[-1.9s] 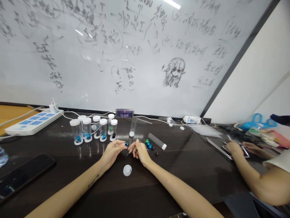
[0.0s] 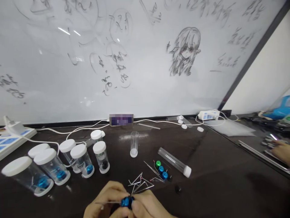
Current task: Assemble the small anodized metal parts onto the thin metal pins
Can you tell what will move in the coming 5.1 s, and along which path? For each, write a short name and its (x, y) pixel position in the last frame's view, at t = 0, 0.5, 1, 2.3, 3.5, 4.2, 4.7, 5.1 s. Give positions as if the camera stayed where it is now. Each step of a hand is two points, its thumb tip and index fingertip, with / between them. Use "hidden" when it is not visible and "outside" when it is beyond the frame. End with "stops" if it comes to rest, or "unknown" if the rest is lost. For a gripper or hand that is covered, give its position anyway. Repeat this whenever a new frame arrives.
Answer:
blue anodized part assembly on a metal pin: (126, 202) (141, 179) (157, 140) (132, 152) (129, 162) (131, 159) (130, 157) (131, 161)
clear plastic tube with white base: (134, 144) (134, 144) (135, 142) (137, 145) (127, 153) (130, 151) (130, 149) (130, 153)
right hand: (135, 201)/outside (143, 158)/(137, 164) (168, 121)/(163, 126) (155, 146)/(142, 146) (156, 162)/(156, 167) (145, 162)/(146, 164) (141, 177)/(138, 179) (144, 171)/(143, 175)

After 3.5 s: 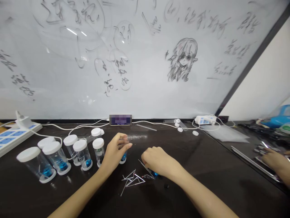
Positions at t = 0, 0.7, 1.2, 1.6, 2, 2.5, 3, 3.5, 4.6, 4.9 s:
blue anodized part assembly on a metal pin: (123, 158) (125, 155) (125, 153) (125, 157) (133, 163) (132, 166) (129, 156) hidden hidden hidden
clear plastic tube with white base: (123, 150) (125, 149) (125, 147) (126, 150) (134, 155) (132, 160) (129, 150) (127, 150) (131, 154) (132, 154)
small white tube cap: (180, 130) (180, 130) (180, 130) (180, 130) (180, 130) (180, 130) (180, 130) (179, 129) (139, 142) (137, 144)
thin metal pin: hidden hidden hidden (129, 163) (139, 144) hidden hidden hidden hidden hidden
left hand: (131, 143)/(128, 138) (133, 142)/(129, 134) (130, 141)/(127, 135) (132, 143)/(130, 136) (141, 157)/(140, 143) (138, 151)/(137, 142) (134, 146)/(130, 140) (132, 149)/(132, 145) (136, 154)/(135, 153) (136, 155)/(137, 152)
right hand: (148, 160)/(148, 164) (139, 159)/(139, 161) (134, 173)/(131, 174) (136, 167)/(135, 170) (143, 137)/(141, 136) (147, 140)/(144, 141) (155, 150)/(154, 144) (176, 133)/(179, 129) (140, 144)/(134, 137) (138, 147)/(131, 140)

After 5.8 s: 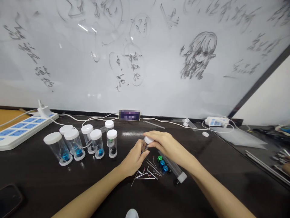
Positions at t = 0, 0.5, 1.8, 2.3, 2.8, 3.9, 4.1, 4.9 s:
clear plastic tube with white base: (144, 147) (143, 146) (120, 128) hidden hidden hidden hidden hidden
clear plastic tube with white base: (174, 167) (174, 167) (172, 165) (158, 140) (141, 149) (140, 152) stops
small white tube cap: (148, 140) (146, 139) (122, 123) hidden hidden hidden hidden (117, 122)
green anodized metal part: (160, 159) (160, 159) (160, 159) (160, 159) hidden hidden (151, 176) (142, 187)
left hand: (148, 150)/(149, 145) (146, 149)/(147, 142) (124, 127)/(123, 126) (125, 126)/(120, 122) (124, 126)/(119, 117) (143, 134)/(144, 131) (143, 135)/(144, 133) (156, 158)/(159, 154)
right hand: (149, 144)/(141, 134) (147, 142)/(138, 130) (164, 154)/(161, 147) (157, 138)/(153, 128) (145, 147)/(138, 134) (156, 157)/(159, 155) (152, 178)/(154, 174) (154, 165)/(152, 166)

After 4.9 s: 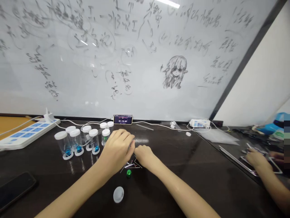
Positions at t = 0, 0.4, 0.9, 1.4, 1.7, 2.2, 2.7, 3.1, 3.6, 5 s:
capped clear tube containing a blue part: (95, 142) (95, 142) (95, 142) (95, 142) (95, 142) (95, 142) (95, 142) (95, 142) (94, 141) (110, 163)
thin bent metal pin: hidden hidden hidden hidden (138, 153) (140, 148) (140, 149) (143, 142) (142, 144) (116, 154)
left hand: (132, 141)/(136, 140) (123, 164)/(129, 165) (124, 166)/(124, 164) (113, 164)/(115, 167) (110, 165)/(117, 165) (114, 162)/(116, 168) (117, 163)/(117, 169) (99, 142)/(101, 138) (95, 134)/(98, 128) (111, 161)/(110, 163)
right hand: (139, 155)/(138, 157) (140, 153)/(138, 154) (139, 153)/(139, 154) (137, 159)/(136, 163) (143, 151)/(141, 154) (145, 144)/(141, 147) (147, 145)/(143, 149) (147, 139)/(143, 143) (145, 139)/(142, 143) (125, 149)/(120, 154)

